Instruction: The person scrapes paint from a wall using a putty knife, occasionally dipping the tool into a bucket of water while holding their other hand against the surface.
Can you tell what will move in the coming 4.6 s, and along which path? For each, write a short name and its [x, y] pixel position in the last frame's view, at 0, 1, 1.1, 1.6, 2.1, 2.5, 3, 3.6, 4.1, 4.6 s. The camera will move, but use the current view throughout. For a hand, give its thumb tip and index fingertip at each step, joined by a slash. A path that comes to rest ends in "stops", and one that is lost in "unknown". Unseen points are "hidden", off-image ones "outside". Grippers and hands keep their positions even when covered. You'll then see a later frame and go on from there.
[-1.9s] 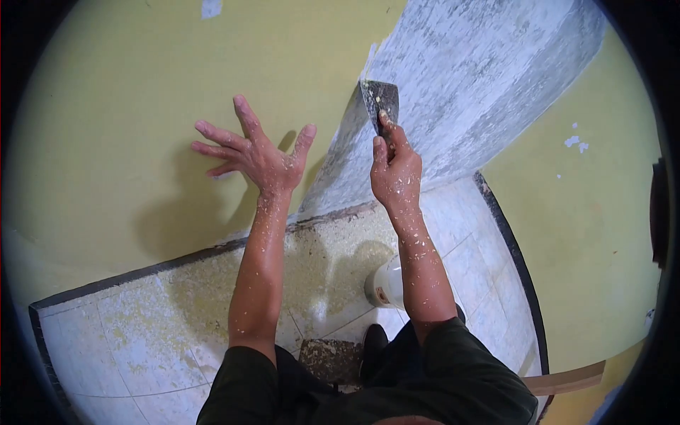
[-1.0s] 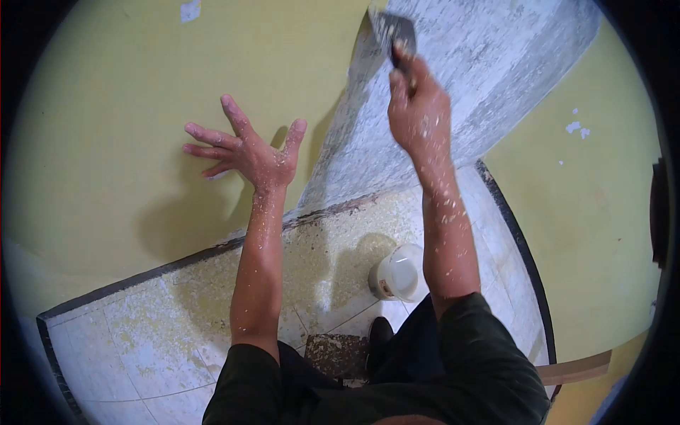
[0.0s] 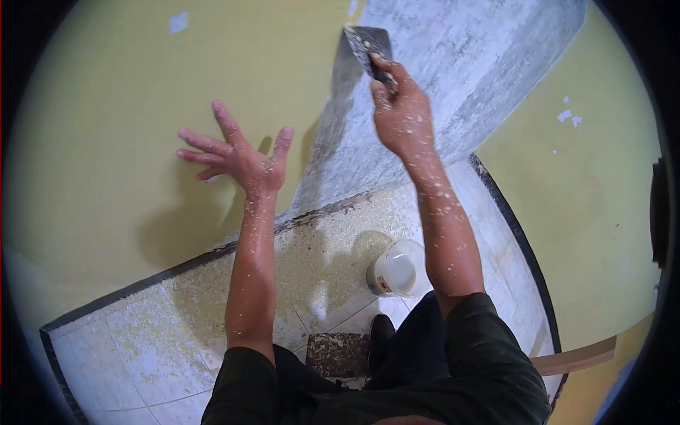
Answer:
metal putty knife: [375, 56] [389, 22] [388, 34] [391, 27] [381, 61] [373, 84] [348, 226] [298, 259] [295, 253] [312, 243]
left hand: [295, 129]/[221, 104] [291, 130]/[217, 104] [292, 130]/[217, 105] [292, 131]/[218, 105] [293, 131]/[218, 104] [292, 131]/[218, 106] [298, 128]/[237, 94] [357, 18]/outside [337, 167]/[358, 127] [232, 125]/[152, 144]
right hand: [378, 81]/[379, 60] [381, 60]/[385, 43] [382, 70]/[386, 51] [388, 57]/[392, 42] [385, 78]/[386, 62] [377, 119]/[376, 96] [354, 240]/[352, 234] [304, 264]/[302, 261] [301, 258]/[303, 262] [324, 253]/[319, 245]

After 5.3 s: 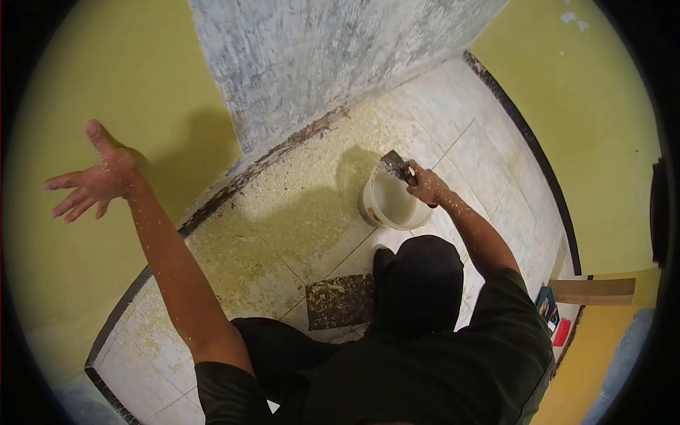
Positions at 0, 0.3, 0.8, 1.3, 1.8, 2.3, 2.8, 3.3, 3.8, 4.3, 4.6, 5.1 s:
metal putty knife: [398, 168] [397, 192] [390, 201] [416, 181] [330, 26] hidden hidden hidden hidden hidden hidden hidden
right hand: [411, 187]/[407, 169] [411, 205]/[412, 187] [393, 208]/[396, 206] [434, 194]/[427, 177] [371, 71]/[347, 27] unknown

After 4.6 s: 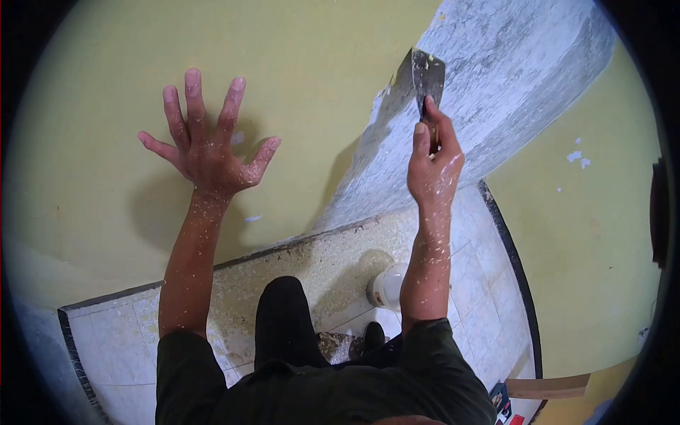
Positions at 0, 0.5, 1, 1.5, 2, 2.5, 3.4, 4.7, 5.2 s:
metal putty knife: [428, 88] [409, 128] [427, 94] [416, 113] [429, 99] [402, 132] [400, 132] [444, 71] [436, 89]
right hand: [419, 136]/[424, 112] [409, 156]/[414, 135] [420, 139]/[424, 116] [414, 144]/[423, 119] [417, 146]/[424, 121] [397, 170]/[404, 147] [399, 168]/[405, 145] [435, 116]/[440, 94] [432, 130]/[436, 110]

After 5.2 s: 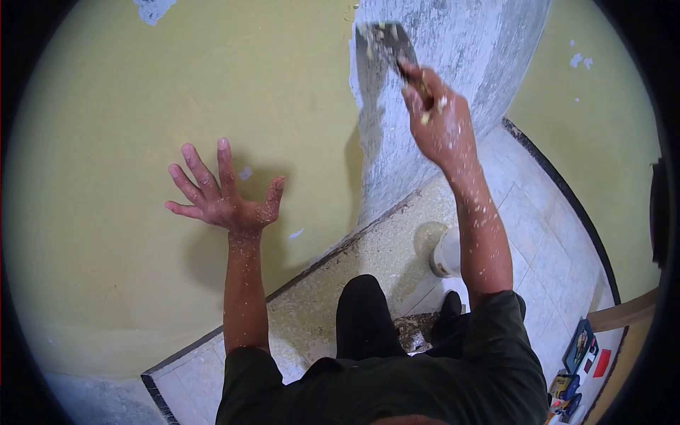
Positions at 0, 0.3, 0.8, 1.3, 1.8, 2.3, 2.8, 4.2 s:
metal putty knife: [395, 56] [401, 20] [400, 33] [400, 20] [400, 43] [397, 163] [480, 238] hidden
right hand: [410, 96]/[405, 75] [410, 62]/[406, 40] [413, 61]/[409, 40] [415, 55]/[411, 35] [411, 61]/[407, 42] [406, 186]/[402, 170] [485, 245]/[480, 241] [446, 267]/[447, 265]

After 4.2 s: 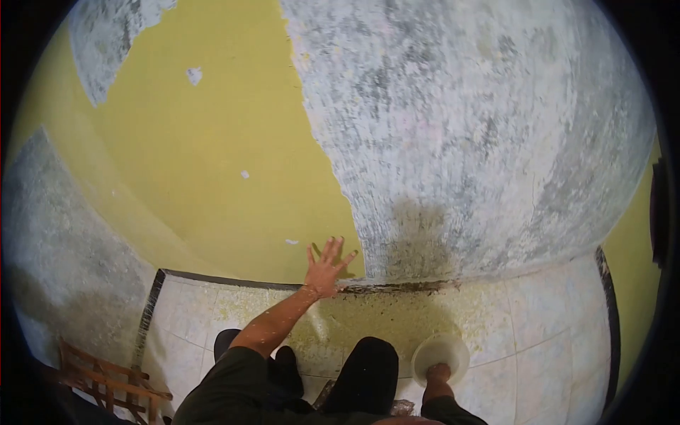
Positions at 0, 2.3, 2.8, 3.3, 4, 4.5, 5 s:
metal putty knife: hidden hidden hidden hidden [361, 113] [306, 71] [282, 43]

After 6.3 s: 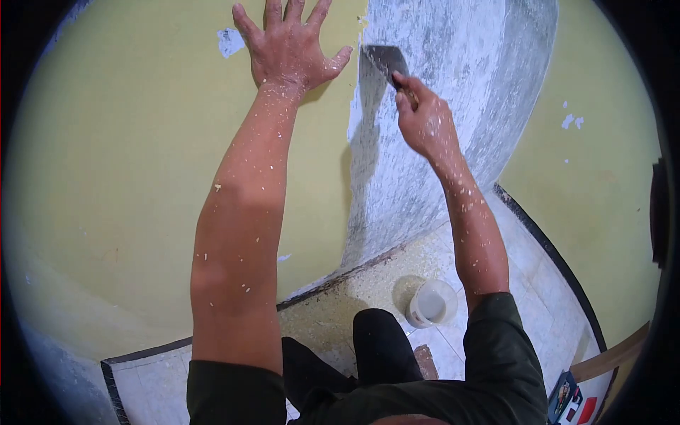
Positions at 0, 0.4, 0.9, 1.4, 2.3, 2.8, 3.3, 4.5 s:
metal putty knife: [391, 69] [386, 41] [393, 66] [392, 44] [393, 44] [395, 47] [394, 42] [425, 225]
right hand: [401, 89]/[398, 72] [401, 77]/[398, 60] [403, 80]/[401, 66] [409, 72]/[405, 58] [401, 65]/[402, 50] [410, 71]/[407, 57] [401, 61]/[401, 44] [427, 233]/[425, 229]

